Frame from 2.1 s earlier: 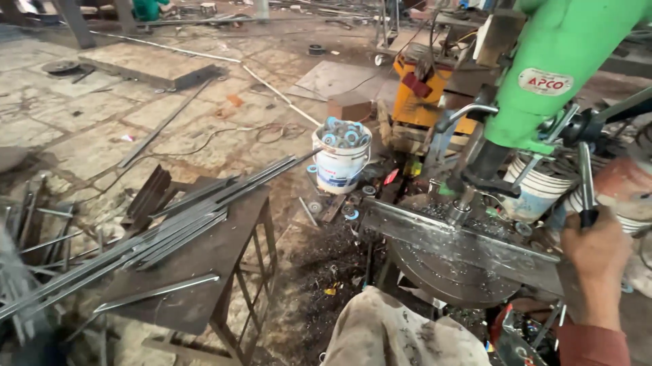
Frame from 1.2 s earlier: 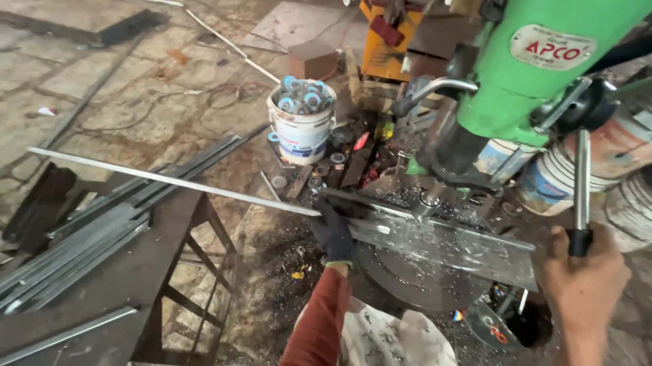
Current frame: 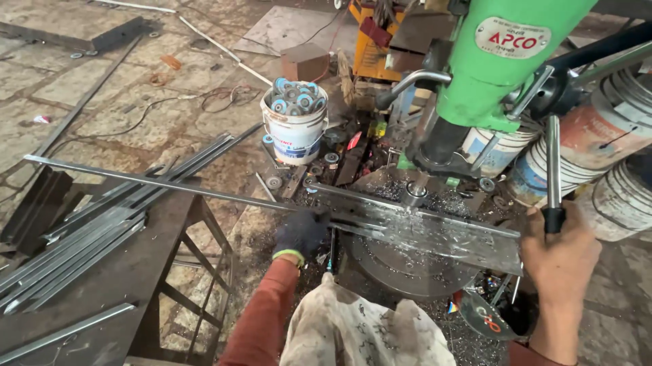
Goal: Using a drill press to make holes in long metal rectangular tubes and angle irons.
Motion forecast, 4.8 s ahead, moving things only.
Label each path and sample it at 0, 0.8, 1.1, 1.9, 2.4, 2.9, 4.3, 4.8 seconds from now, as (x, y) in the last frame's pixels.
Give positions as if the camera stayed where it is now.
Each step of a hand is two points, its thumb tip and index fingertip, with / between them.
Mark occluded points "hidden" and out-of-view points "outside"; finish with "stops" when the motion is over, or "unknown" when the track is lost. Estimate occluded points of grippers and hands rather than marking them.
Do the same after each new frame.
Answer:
long thin metal tube: (206, 192) (216, 199) (236, 189) (247, 179) (247, 177) (246, 180) (244, 181) (250, 179)
drill press feed handle: (553, 165) (555, 170) (563, 166) (551, 163) (537, 159) (532, 157) (554, 165) (536, 162)
left hand: (328, 216)/(321, 216) (292, 210)/(290, 205) (324, 197)/(308, 196) (331, 194)/(313, 187) (318, 194)/(313, 185) (316, 197)/(309, 187) (314, 192)/(309, 189) (313, 192)/(306, 193)
right hand: (533, 213)/(548, 220) (538, 214)/(555, 223) (554, 206)/(563, 214) (535, 198)/(536, 220) (512, 184)/(511, 194) (504, 175)/(506, 182) (540, 207)/(548, 214) (510, 189)/(515, 195)

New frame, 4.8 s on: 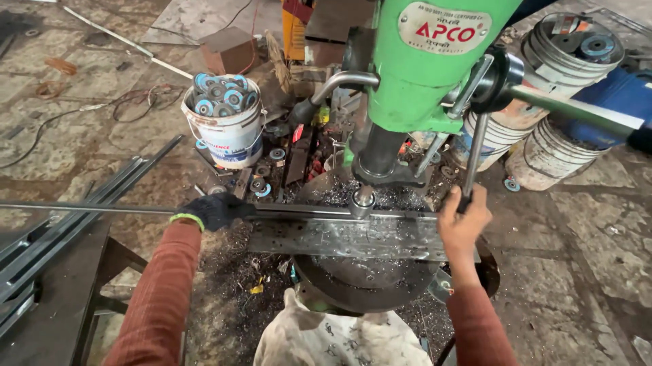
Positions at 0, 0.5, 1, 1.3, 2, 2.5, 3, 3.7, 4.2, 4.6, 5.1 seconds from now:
long thin metal tube: (173, 211) (180, 210) (184, 209) (182, 209) (182, 214) (172, 215) (170, 218) (224, 222) (230, 225) (232, 217) (232, 214)
drill press feed handle: (476, 155) (500, 165) (496, 166) (497, 166) (497, 167) (500, 166) stops
left hand: (252, 212)/(246, 213) (256, 210)/(249, 212) (259, 208)/(251, 216) (259, 209)/(252, 212) (256, 212)/(252, 215) (256, 212)/(249, 214) (181, 219)/(175, 208) (266, 219)/(245, 214) (260, 223)/(250, 213) (260, 217)/(250, 207) (260, 213)/(248, 203)
right hand: (455, 187)/(459, 191) (488, 211)/(501, 220) (481, 210)/(494, 213) (480, 210)/(494, 214) (479, 210)/(492, 215) (478, 211)/(502, 222) (480, 209)/(506, 219) (485, 213)/(507, 229) (481, 213)/(502, 227) (480, 212)/(498, 224) (479, 212)/(502, 222)

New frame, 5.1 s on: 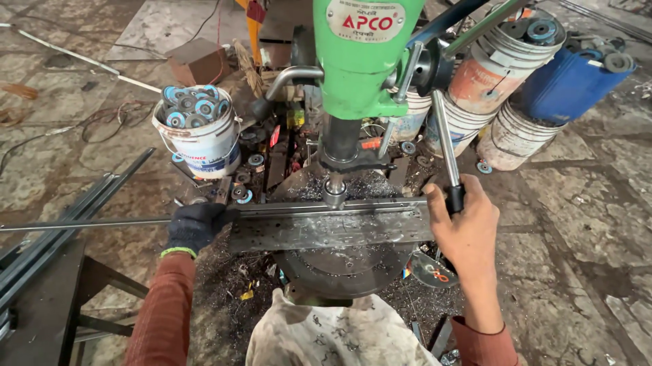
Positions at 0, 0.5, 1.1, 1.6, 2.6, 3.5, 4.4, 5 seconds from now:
long thin metal tube: (207, 218) (204, 218) (206, 216) (204, 216) (211, 217) (217, 216) (209, 217) (285, 218)
drill press feed handle: (445, 140) (442, 143) (440, 142) (443, 141) (430, 136) (452, 140) stops
left hand: (235, 214)/(222, 206) (236, 214)/(226, 209) (236, 216)/(225, 210) (238, 216)/(224, 208) (214, 219)/(204, 204) (173, 221)/(161, 201) (160, 228)/(155, 216) (242, 222)/(228, 204)
right hand: (429, 185)/(451, 192) (428, 185)/(445, 190) (430, 185)/(442, 186) (432, 184)/(446, 188) (418, 183)/(440, 187) (445, 187)/(463, 188) stops

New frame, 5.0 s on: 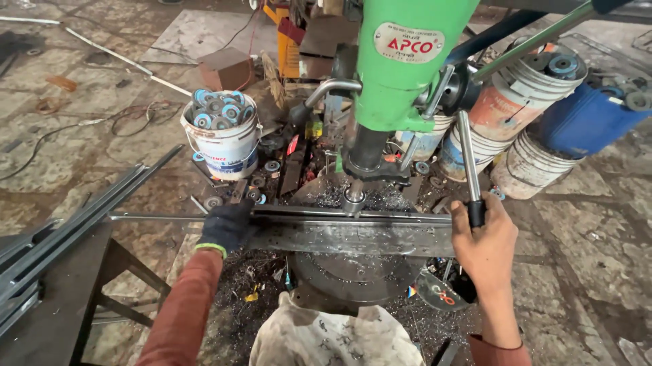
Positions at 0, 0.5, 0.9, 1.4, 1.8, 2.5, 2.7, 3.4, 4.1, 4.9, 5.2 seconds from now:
long thin metal tube: (301, 221) (305, 215) (308, 214) (302, 216) (335, 230) (374, 217) (377, 217) (376, 218) (380, 220) (434, 218) (432, 216)
drill press feed handle: (469, 159) (468, 157) (454, 157) (461, 158) (471, 157) (473, 156) (473, 156) (452, 154) (472, 157) stops
left hand: (259, 221)/(248, 203) (240, 211)/(246, 202) (249, 212)/(254, 200) (220, 216)/(216, 205) (250, 231)/(227, 200) (268, 213)/(259, 196) (268, 213)/(260, 193) (267, 210)/(262, 199) (225, 219)/(223, 204) (297, 218)/(296, 213) (298, 218)/(296, 209)
right hand: (457, 201)/(471, 204) (456, 200)/(471, 205) (435, 190)/(444, 190) (453, 201)/(468, 202) (457, 202)/(474, 204) (461, 199)/(477, 205) (461, 200)/(477, 205) (436, 185)/(446, 185) (461, 198)/(478, 197) (456, 200)/(475, 202) (455, 198)/(474, 199)

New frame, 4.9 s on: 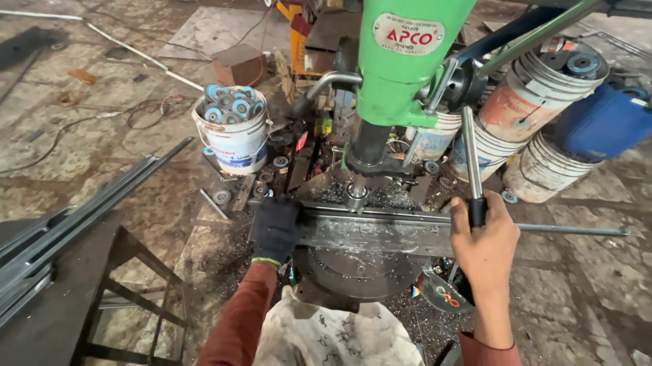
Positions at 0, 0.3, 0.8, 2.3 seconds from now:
left hand: (298, 215)/(297, 210) (299, 214)/(297, 206) (305, 212)/(304, 201) (326, 223)/(318, 206)
right hand: (456, 200)/(476, 202) (455, 197)/(474, 199) (454, 198)/(471, 201) (447, 199)/(460, 198)

